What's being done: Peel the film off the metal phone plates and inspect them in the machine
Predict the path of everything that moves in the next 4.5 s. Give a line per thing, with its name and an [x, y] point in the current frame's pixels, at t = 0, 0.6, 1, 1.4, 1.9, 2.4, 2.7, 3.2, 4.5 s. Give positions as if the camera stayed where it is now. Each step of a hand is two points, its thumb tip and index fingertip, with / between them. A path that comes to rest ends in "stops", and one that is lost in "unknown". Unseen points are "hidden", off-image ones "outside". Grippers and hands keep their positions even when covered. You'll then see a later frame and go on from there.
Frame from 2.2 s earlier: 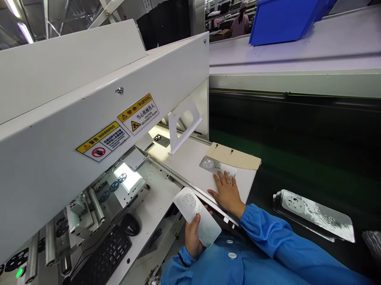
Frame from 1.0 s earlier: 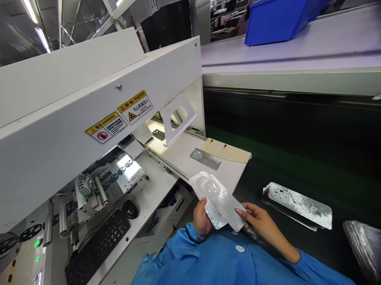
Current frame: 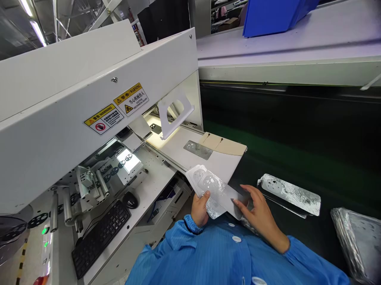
silver metal phone plate: [225, 195] [226, 192] [236, 183] [234, 184] [236, 184] [232, 178] [226, 168] [219, 165] [216, 158]
silver metal phone plate: [205, 192] [209, 193] [208, 192] [212, 193] [213, 193] [211, 197] [208, 199] [203, 202] [199, 198]
left hand: [209, 190]/[207, 182] [209, 189]/[209, 182] [208, 190]/[210, 186] [214, 192]/[217, 190] [214, 192]/[217, 189] [213, 195]/[216, 192] [210, 197]/[213, 192] [205, 199]/[208, 192] [202, 197]/[203, 190]
right hand: [235, 199]/[237, 188] [233, 208]/[231, 195] [242, 198]/[241, 188] [242, 199]/[239, 189] [243, 198]/[241, 188] [240, 191]/[238, 182] [234, 182]/[233, 173] [224, 177]/[224, 167] [208, 176]/[208, 166]

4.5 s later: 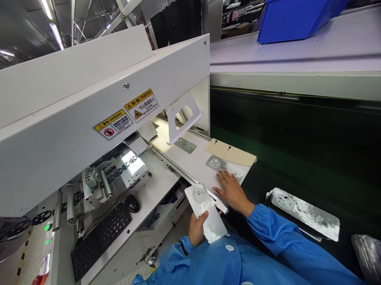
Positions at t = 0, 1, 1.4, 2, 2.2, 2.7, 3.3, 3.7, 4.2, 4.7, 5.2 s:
silver metal phone plate: [205, 212] [231, 214] [243, 216] [303, 211] [304, 212] stops
bundle of bluish phone plates: [369, 257] [369, 257] [369, 257] [369, 257] [369, 257] [369, 257] outside [331, 257] [281, 234] [274, 229] [275, 230]
clear plastic film sleeve: hidden hidden hidden hidden hidden outside outside [338, 261] [286, 237] [278, 232] [279, 232]
left hand: [208, 210]/[209, 202] [233, 216]/[241, 210] [246, 213]/[228, 190] [264, 236]/[240, 203] [264, 237]/[241, 206] [271, 241]/[251, 210] [269, 240]/[251, 211] [301, 266]/[300, 237] [280, 240]/[281, 237] [279, 236]/[283, 229] [280, 240]/[284, 229]
right hand: [214, 186]/[214, 176] [245, 227]/[234, 216] [247, 242]/[252, 220] [318, 231]/[305, 213] [308, 227]/[300, 210] outside outside outside [312, 247]/[299, 238] [290, 234]/[278, 230] [297, 238]/[282, 232]

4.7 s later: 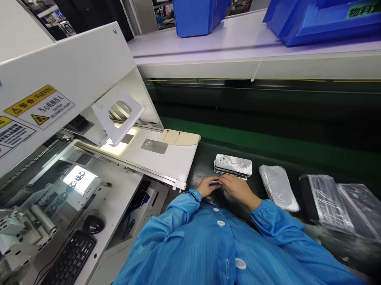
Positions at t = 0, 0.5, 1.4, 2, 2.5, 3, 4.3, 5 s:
silver metal phone plate: [233, 164] [233, 164] [233, 164] [233, 164] [233, 164] [233, 163] [172, 156] [170, 149]
bundle of bluish phone plates: [218, 184] [218, 184] [219, 185] [219, 186] [218, 182] [207, 183] [151, 197] [147, 195]
clear plastic film sleeve: [218, 184] [218, 184] [219, 185] [219, 186] [218, 181] [206, 179] [147, 195] [143, 193]
left hand: [220, 186]/[222, 180] [221, 189]/[222, 180] [220, 192]/[219, 177] [223, 192]/[221, 179] [222, 188]/[220, 184] [208, 182]/[208, 181] [143, 194]/[147, 188] [140, 193]/[144, 186]
right hand: [222, 182]/[217, 183] [226, 182]/[219, 182] [224, 179]/[220, 180] [224, 178]/[220, 180] [225, 176]/[221, 179] [237, 170]/[233, 163] [176, 162]/[172, 158] [166, 164]/[168, 154]

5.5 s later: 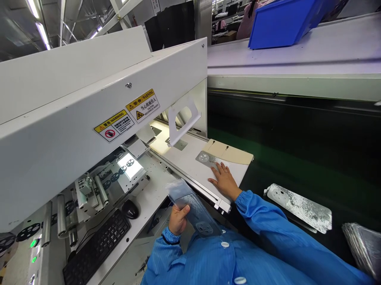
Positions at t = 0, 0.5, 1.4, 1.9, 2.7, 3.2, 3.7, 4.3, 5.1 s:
silver metal phone plate: [213, 162] [213, 161] [258, 172] stops
bundle of bluish phone plates: [194, 209] [196, 210] [286, 225] [288, 231] [291, 226] [292, 226] [298, 227] [297, 227] [303, 230]
clear plastic film sleeve: [191, 205] [193, 206] [289, 223] [288, 229] [291, 224] [292, 221] [299, 223] [298, 223] [308, 227]
left hand: [189, 206]/[190, 200] [192, 206]/[193, 198] [280, 223]/[285, 223] [286, 228]/[288, 227] [288, 229]/[288, 223] [287, 229]/[284, 224] [282, 232]/[281, 224] [283, 234]/[283, 230] [291, 242]/[287, 228]
right hand: [208, 178]/[211, 167] [208, 179]/[211, 169] [307, 222]/[305, 228] [313, 235]/[299, 230] [314, 229]/[302, 225] [313, 219]/[304, 220] [328, 224]/[319, 224] [331, 227]/[320, 227] [340, 226]/[327, 226]

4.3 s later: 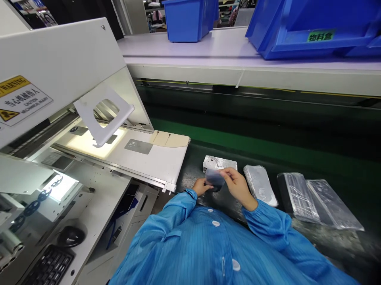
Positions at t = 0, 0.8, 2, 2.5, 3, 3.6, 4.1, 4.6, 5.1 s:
bundle of bluish phone plates: [215, 180] [217, 180] [214, 192] [217, 190] [217, 192] [215, 191] stops
clear plastic film sleeve: [216, 177] [220, 177] [242, 195] [241, 181] [261, 196] [249, 195] [242, 195] [242, 183] [251, 165]
left hand: [213, 188]/[213, 185] [216, 191]/[215, 183] [216, 197]/[219, 189] [217, 195]/[223, 183] [217, 199]/[218, 187] [214, 197]/[214, 183] [212, 197]/[213, 182] [215, 198]/[225, 189] [215, 197]/[225, 189]
right hand: [223, 172]/[221, 174] [225, 169]/[223, 172] [225, 167]/[229, 173] [230, 161]/[232, 165] [231, 169]/[239, 174] [224, 166]/[232, 171] [224, 167]/[227, 172] [225, 160]/[228, 165] [251, 138]/[257, 144]

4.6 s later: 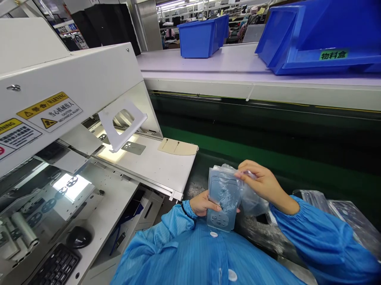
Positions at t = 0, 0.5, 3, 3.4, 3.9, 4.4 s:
bundle of bluish phone plates: [223, 201] [222, 203] [248, 216] [210, 206] [147, 210] [149, 200]
clear plastic film sleeve: [253, 198] [262, 180] hidden hidden hidden hidden
silver metal phone plate: hidden [236, 171] [261, 186] [225, 165] [170, 159] [167, 159]
left hand: [224, 212]/[234, 202] [224, 210]/[235, 202] [244, 206]/[252, 211] [205, 200]/[215, 198] [140, 204]/[151, 200] [142, 194]/[154, 191]
right hand: [235, 172]/[238, 178] [262, 152]/[268, 158] unknown

